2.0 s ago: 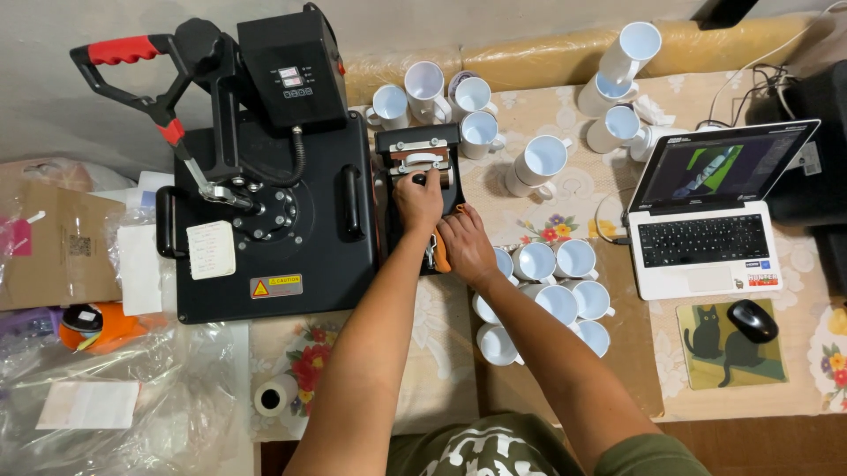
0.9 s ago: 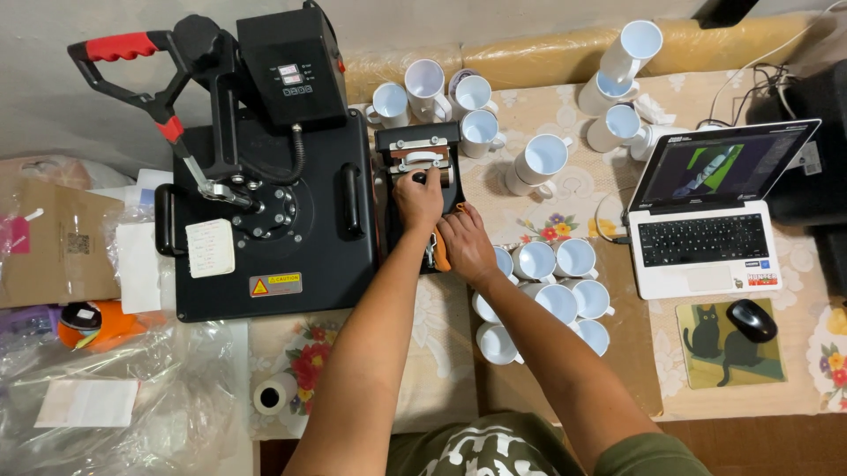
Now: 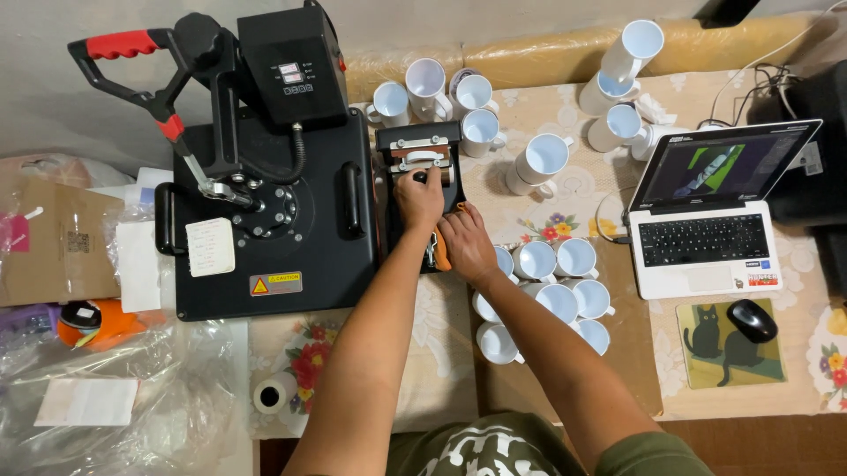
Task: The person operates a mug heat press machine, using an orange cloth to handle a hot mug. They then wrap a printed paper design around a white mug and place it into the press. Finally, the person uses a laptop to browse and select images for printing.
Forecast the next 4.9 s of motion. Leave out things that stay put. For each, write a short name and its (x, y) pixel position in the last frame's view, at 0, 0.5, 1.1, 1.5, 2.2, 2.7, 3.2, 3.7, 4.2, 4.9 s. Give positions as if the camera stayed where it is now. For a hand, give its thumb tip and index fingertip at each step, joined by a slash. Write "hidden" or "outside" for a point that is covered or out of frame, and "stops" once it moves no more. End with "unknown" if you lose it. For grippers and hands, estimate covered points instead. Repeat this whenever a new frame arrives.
orange cloth: (442, 249) (442, 248) (442, 249) (442, 248) (443, 248) (443, 248) (443, 248) (444, 248) (447, 240) (421, 160)
black mug press lever: (420, 177) (420, 175) (420, 177) (420, 177) (421, 177) (421, 177) (421, 176) (420, 186) (436, 307) (440, 300)
left hand: (433, 170)/(434, 192) (432, 169)/(433, 191) (432, 168)/(433, 190) (432, 169)/(434, 191) (433, 170)/(434, 192) (433, 169)/(434, 192) (433, 168)/(433, 190) (436, 166)/(434, 199) (445, 334)/(452, 339) (444, 326)/(455, 316)
right hand: (443, 233)/(437, 220) (443, 233)/(437, 220) (443, 233)/(438, 220) (443, 232)/(437, 220) (443, 233)/(438, 220) (443, 234)/(437, 221) (442, 233)/(438, 220) (443, 231)/(438, 222) (459, 249)/(448, 237) (439, 192)/(432, 163)

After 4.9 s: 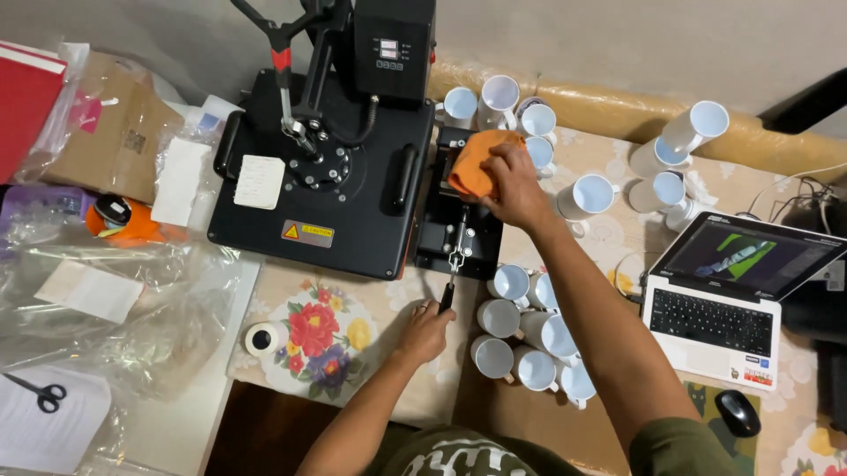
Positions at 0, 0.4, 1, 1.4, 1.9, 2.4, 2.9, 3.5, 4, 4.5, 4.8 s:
orange cloth: (476, 161) (475, 171) (522, 218) (538, 247) (550, 265) (574, 264) (665, 336) (623, 434) (587, 414) (585, 413) (616, 421)
white mug: hidden hidden (508, 185) (525, 220) (544, 248) (559, 267) (688, 320) (635, 431) (617, 392) stops
brown protective sheet: hidden hidden hidden (522, 200) (532, 233) stops
left hand: (442, 325)/(455, 320) (444, 327)/(451, 319) (450, 337)/(447, 332) (466, 344)/(455, 335) (524, 318)/(517, 311) (523, 288)/(523, 275) (540, 312)/(541, 304) (600, 447)/(596, 443) (586, 472)/(575, 460) outside/(560, 466) outside/(553, 460)
right hand: (482, 196)/(486, 167) (471, 178)/(476, 161) (533, 213)/(532, 205) (549, 254)/(553, 239) (566, 275)/(569, 260) (585, 275)/(588, 264) (691, 342)/(708, 338) (645, 437)/(655, 428) (622, 418)/(629, 405) (624, 419)/(627, 415) (646, 436)/(657, 430)

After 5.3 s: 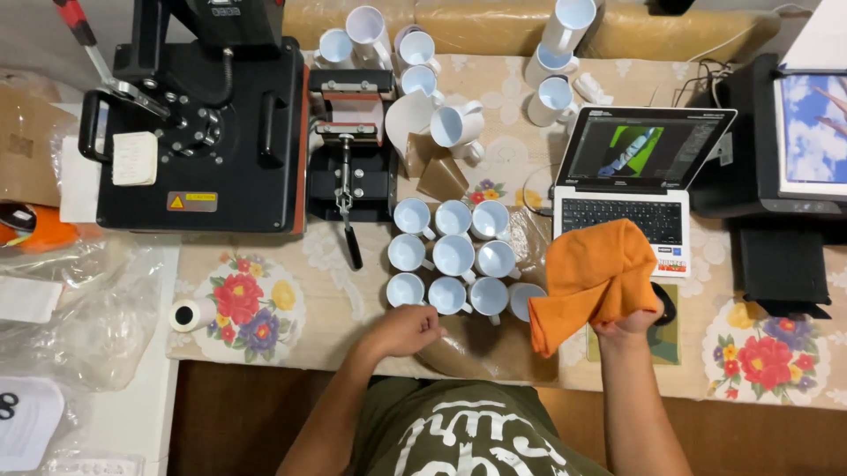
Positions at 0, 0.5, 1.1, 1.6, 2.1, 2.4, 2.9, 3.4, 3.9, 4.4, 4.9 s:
orange cloth: (593, 278) (505, 169) stops
brown protective sheet: (435, 169) (435, 169) (425, 149) (425, 161) (459, 162) (467, 161) (443, 202) (439, 212) (382, 202) (362, 224) (357, 241)
white paper sheet: (406, 122) (406, 122) (403, 110) (411, 115) (419, 116) (410, 146) (408, 218) (402, 193) (350, 182) (325, 204) (323, 225)
left hand: (438, 336)/(431, 339) (399, 167)/(392, 161) (410, 146)/(403, 135) (402, 136)/(398, 134) (406, 145)/(406, 143) (397, 163)/(399, 152) (411, 225)/(408, 214) (390, 232)/(391, 227) (361, 209)/(363, 190) (338, 234)/(336, 216) (333, 250)/(322, 238)
right hand: (591, 275)/(602, 250) (525, 157)/(545, 146) (427, 177)/(428, 169) (436, 170)/(439, 172) (463, 180)/(468, 168) (497, 183)/(506, 160) (468, 216)/(481, 200) (446, 230)/(469, 188) (397, 224)/(422, 177) (462, 151)/(460, 122) (475, 130)/(468, 120)

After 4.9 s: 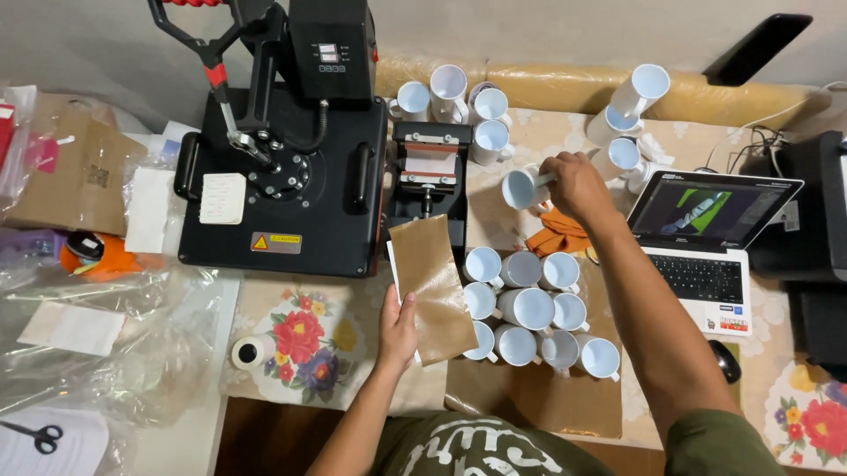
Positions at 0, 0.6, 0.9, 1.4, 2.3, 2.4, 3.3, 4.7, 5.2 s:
white mug: (524, 189) (490, 292) (492, 304) (518, 308) (505, 316) (507, 316) (520, 336) (476, 371) (382, 384)
brown protective sheet: (431, 287) (473, 326) (481, 341) (547, 305) (529, 318) (531, 318) (553, 339) (512, 373) (413, 385)
white paper sheet: (394, 268) (444, 317) (456, 328) (493, 324) (500, 327) (501, 326) (519, 350) (475, 389) (379, 400)
left hand: (409, 295)/(393, 281) (457, 279)/(469, 258) (461, 283)/(490, 269) (487, 341)/(496, 289) (507, 315)/(498, 287) (512, 318)/(501, 289) (538, 366)/(533, 304) (491, 402)/(487, 345) (382, 418)/(396, 364)
right hand: (550, 185)/(544, 175) (525, 304)/(528, 294) (530, 321)/(536, 321) (543, 311)/(550, 307) (530, 335)/(539, 309) (528, 335)/(546, 309) (553, 352)/(570, 321) (503, 387)/(523, 363) (410, 395)/(435, 376)

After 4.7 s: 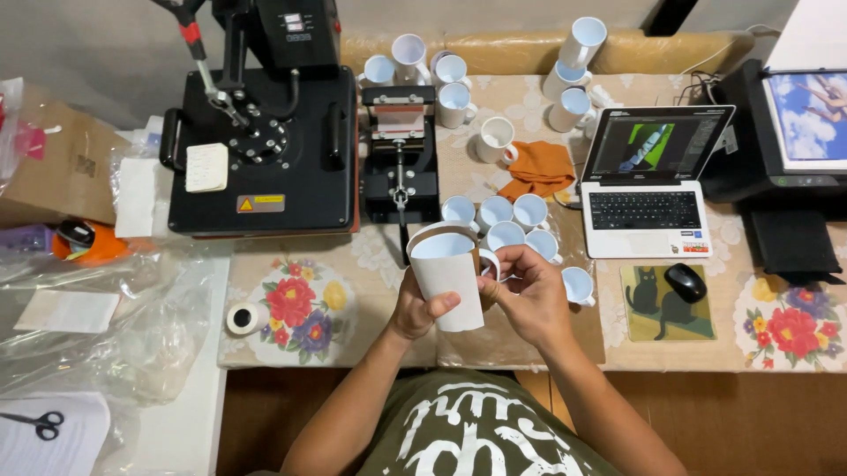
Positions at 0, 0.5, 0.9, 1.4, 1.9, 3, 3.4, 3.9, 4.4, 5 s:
white mug: (447, 275) (357, 294) (351, 290) (365, 255) (364, 235) (427, 186) (465, 184) (463, 167) (457, 132) (432, 130)
brown protective sheet: (479, 271) (390, 288) (384, 285) (397, 249) (393, 229) (451, 191) (484, 190) (479, 172) (446, 121) (428, 131)
white paper sheet: (447, 290) (360, 307) (354, 303) (369, 267) (366, 249) (422, 204) (460, 199) (459, 181) (453, 143) (437, 141)
left hand: (462, 297)/(455, 251) (363, 316)/(373, 274) (361, 316)/(373, 274) (385, 280)/(384, 235) (378, 259)/(379, 216) (392, 199)/(368, 156) (344, 77)/(307, 47) (341, 78)/(308, 47) (415, 234)/(408, 222) (409, 258)/(402, 250)
right hand: (471, 283)/(489, 262) (388, 298)/(410, 280) (381, 291)/(404, 273) (393, 260)/(414, 247) (392, 238)/(410, 227) (435, 205)/(463, 204) (473, 201)/(497, 201) (470, 181)/(494, 179) (461, 143)/(470, 126) (445, 147)/(447, 134)

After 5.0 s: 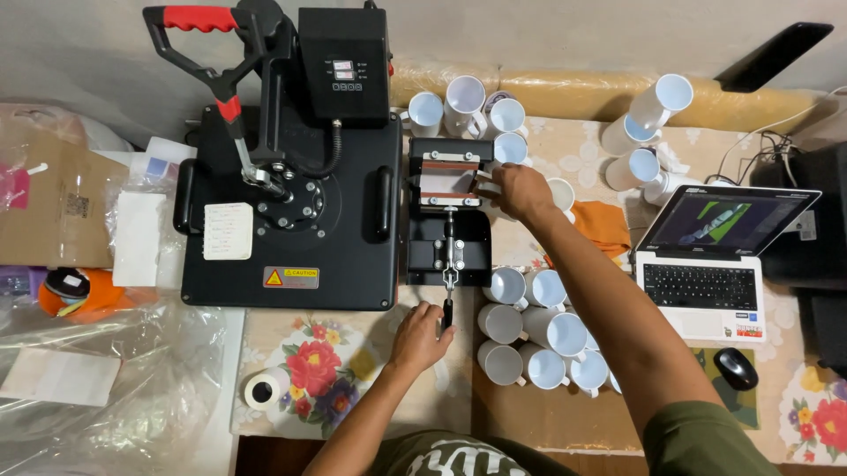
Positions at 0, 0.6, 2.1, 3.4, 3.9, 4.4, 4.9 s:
white mug: (483, 182) (453, 183) stops
brown protective sheet: (476, 181) (444, 182) hidden hidden hidden hidden hidden
black mug press lever: (447, 315) (447, 318) (463, 277) (452, 215) stops
left hand: (451, 329)/(441, 317) (453, 338)/(444, 330) (479, 285)/(464, 255) (542, 444)/(550, 421) (631, 472)/(644, 457) (671, 415)/(663, 392) (667, 400)/(657, 365)
right hand: (495, 202)/(498, 186) (475, 193)/(471, 178) (537, 204)/(539, 185) (639, 463)/(647, 457) (724, 419)/(736, 407) (732, 388)/(747, 365) (736, 379)/(756, 358)

